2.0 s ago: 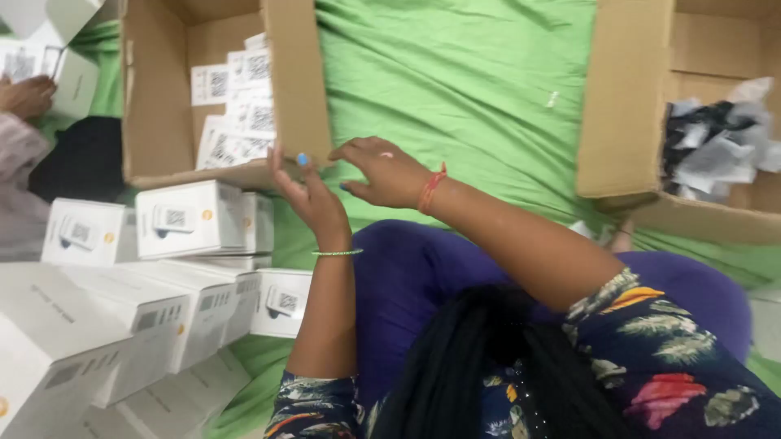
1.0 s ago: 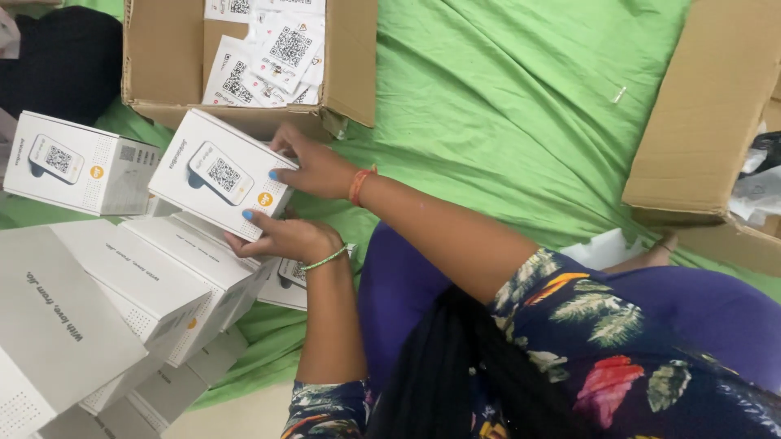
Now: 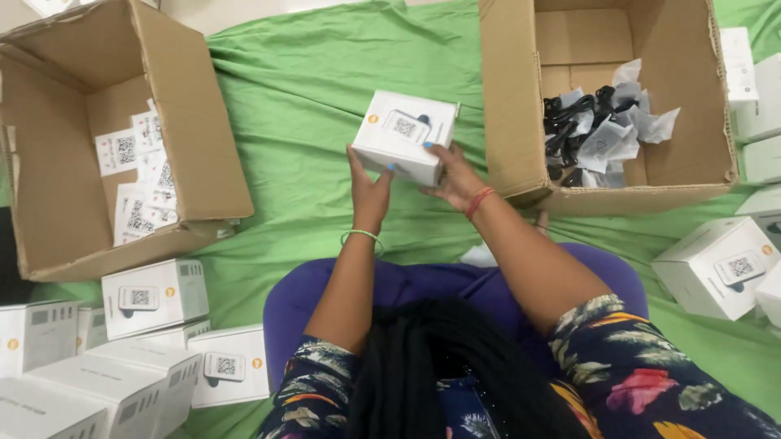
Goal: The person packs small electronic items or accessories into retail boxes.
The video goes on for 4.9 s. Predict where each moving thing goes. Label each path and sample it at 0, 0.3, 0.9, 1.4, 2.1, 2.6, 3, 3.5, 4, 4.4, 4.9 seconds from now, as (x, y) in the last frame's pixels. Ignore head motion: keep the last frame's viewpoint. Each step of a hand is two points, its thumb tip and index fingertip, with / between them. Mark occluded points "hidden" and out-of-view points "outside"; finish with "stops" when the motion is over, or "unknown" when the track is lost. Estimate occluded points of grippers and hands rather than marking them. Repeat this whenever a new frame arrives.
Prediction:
white retail box with QR speaker picture: (405, 134) (392, 143) (394, 145) (396, 143) (399, 147) (399, 139) (402, 139) (399, 144) (424, 154) (431, 141) (448, 149)
black cable in translucent wrap: hidden hidden hidden hidden hidden hidden hidden hidden (490, 132) (532, 98) hidden
left hand: (395, 165)/(350, 141) (386, 161)/(356, 141) (384, 175)/(393, 143) (385, 161)/(386, 135) (383, 143)/(381, 128) (388, 143)/(381, 123) (390, 148)/(382, 124) (388, 148)/(383, 126) (403, 198)/(418, 147) (521, 108)/(519, 89) (476, 155)/(470, 117)
right hand: (432, 146)/(437, 140) (425, 162)/(422, 167) (448, 139)/(439, 147) (427, 186)/(412, 162) (400, 177)/(395, 161) (382, 158)/(383, 133) (385, 170)/(388, 143) (412, 177)/(401, 151) (481, 154)/(483, 119) (531, 96)/(542, 82) (559, 85)/(597, 48)

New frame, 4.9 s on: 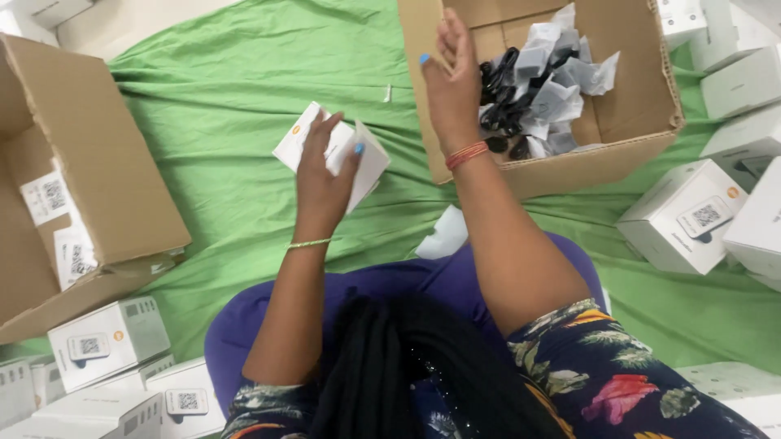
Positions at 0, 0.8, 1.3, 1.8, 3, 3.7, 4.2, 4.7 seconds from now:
white retail box with QR speaker picture: (330, 152) (303, 153) (300, 153) (305, 148) (307, 152) (307, 141) (304, 145) (301, 144)
left hand: (356, 155)/(337, 116) (323, 205)/(271, 143) (300, 181)/(248, 134) (295, 172)/(252, 132) (311, 202)/(270, 142) (289, 171)/(272, 153) (268, 156)/(262, 146) (276, 171)/(245, 142)
right hand: (430, 61)/(460, 12) (354, 161)/(337, 104) (374, 155)/(369, 149) (327, 188)/(312, 165) (375, 178)/(360, 131) (352, 163)/(336, 130) (338, 127)/(333, 112) (344, 168)/(332, 123)

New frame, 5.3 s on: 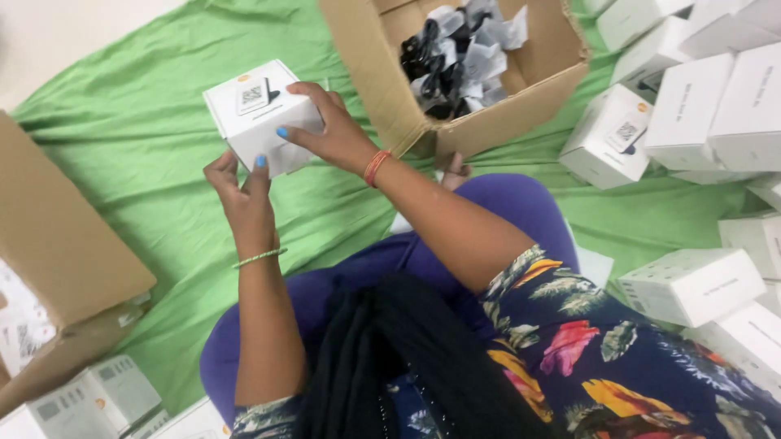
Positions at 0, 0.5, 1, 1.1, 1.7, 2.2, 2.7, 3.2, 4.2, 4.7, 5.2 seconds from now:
white retail box with QR speaker picture: (262, 118) outside outside outside hidden hidden hidden hidden hidden hidden hidden
white retail box with QR speaker picture: (55, 417) (55, 417) (55, 417) (55, 417) (55, 417) outside (49, 430) outside (284, 147) (272, 153) (270, 143)
left hand: (267, 166)/(235, 154) outside outside outside (235, 207)/(222, 188) (37, 432)/outside outside (26, 423)/outside (263, 210)/(228, 170) (280, 203)/(250, 167) (257, 192)/(246, 167)
right hand: (288, 140)/(293, 88) outside outside outside (234, 228)/(189, 213) (56, 416)/outside (85, 418)/(74, 380) (125, 344)/(105, 305) (311, 146)/(323, 166) (299, 156)/(310, 172) (306, 164)/(285, 148)

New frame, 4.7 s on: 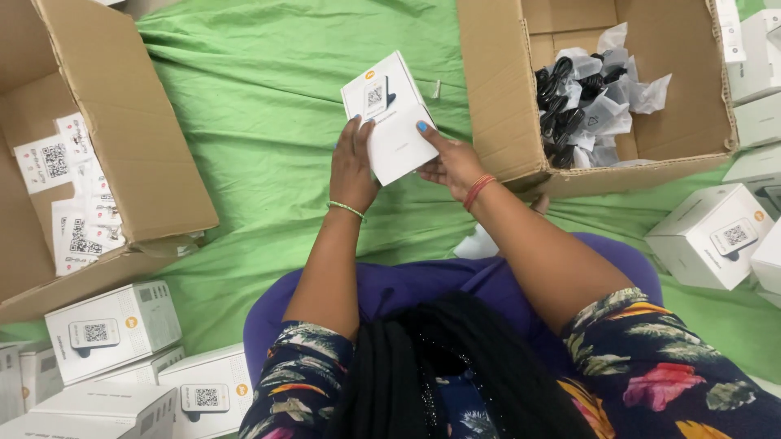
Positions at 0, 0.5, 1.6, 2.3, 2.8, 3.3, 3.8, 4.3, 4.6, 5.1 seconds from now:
white retail box with QR speaker picture: (390, 116) (403, 106) (412, 106) (411, 96) (413, 101) (441, 117) (441, 117) (417, 120) (422, 120) (420, 132)
black cable in translucent wrap: hidden hidden hidden hidden hidden (512, 85) (588, 43) (587, 86) stops
left hand: (375, 166)/(371, 122) (373, 146)/(372, 120) (374, 112)/(381, 108) (385, 111)/(387, 95) (386, 118)/(381, 96) (429, 204)/(429, 150) (554, 89)/(549, 60) (394, 168)/(366, 144) (392, 146)/(378, 133) (372, 138)/(368, 127)
right hand: (422, 127)/(417, 146) (431, 135)/(417, 114) (403, 136)/(403, 122) (395, 134)/(399, 106) (422, 143)/(413, 121) (490, 103)/(498, 82) (589, 51)/(559, 50) (430, 160)/(438, 109) (438, 136)/(441, 100) (456, 111)/(445, 106)

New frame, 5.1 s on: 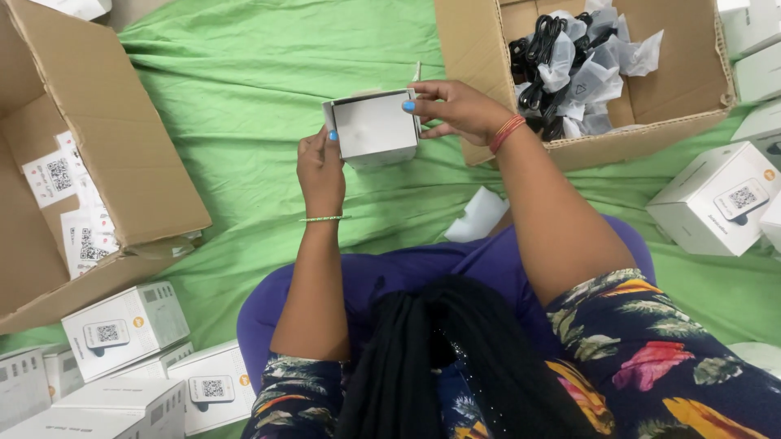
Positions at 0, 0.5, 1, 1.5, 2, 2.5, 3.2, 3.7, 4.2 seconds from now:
white retail box with QR speaker picture: (373, 127) (380, 122) (379, 128) (376, 111) (372, 120) outside outside hidden hidden
left hand: (333, 136)/(330, 124) (342, 134)/(336, 122) (319, 131)/(332, 133) (336, 132)/(332, 128) (351, 138)/(336, 124) (736, 87)/(698, 4) outside (602, 91)/(598, 63) (190, 320)/(164, 321)
right hand: (411, 99)/(405, 93) (409, 85)/(405, 75) (404, 132)/(408, 89) (408, 131)/(405, 91) (396, 154)/(394, 114) outside outside (601, 102)/(618, 64) (192, 300)/(162, 286)

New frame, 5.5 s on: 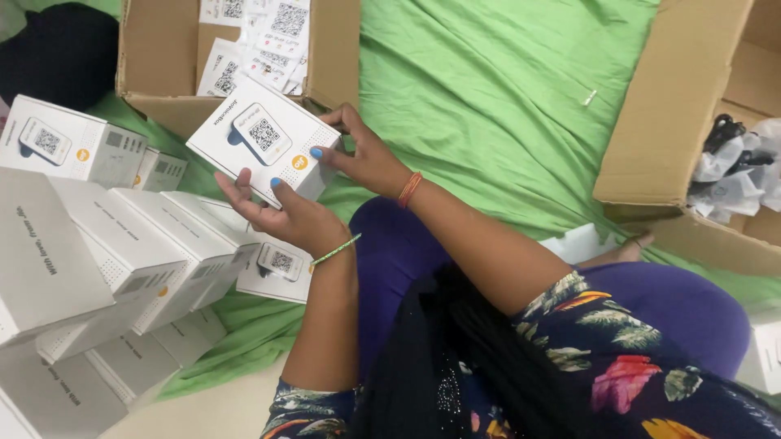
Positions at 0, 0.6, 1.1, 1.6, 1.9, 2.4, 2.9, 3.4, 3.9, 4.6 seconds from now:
white retail box with QR speaker picture: (262, 140) (543, 124) (528, 117) (539, 107) (536, 111) (566, 104) (562, 103) (566, 95) (561, 88) (559, 77)
left hand: (279, 186)/(219, 175) (484, 118)/(467, 59) (503, 141)/(482, 96) (526, 192)/(537, 113) (508, 181)/(531, 112) (554, 167)/(555, 107) (548, 133)/(529, 98) (543, 111)/(531, 89) (550, 111)/(539, 88) (545, 116)/(532, 81)
right hand: (313, 157)/(318, 127) (517, 188)/(532, 166) (577, 133)/(568, 144) (572, 132)/(573, 125) (568, 137)/(557, 161) (667, 135)/(621, 115) (533, 161)/(527, 150) (556, 146)/(550, 132) (510, 99)/(514, 72) (508, 108)/(518, 80)

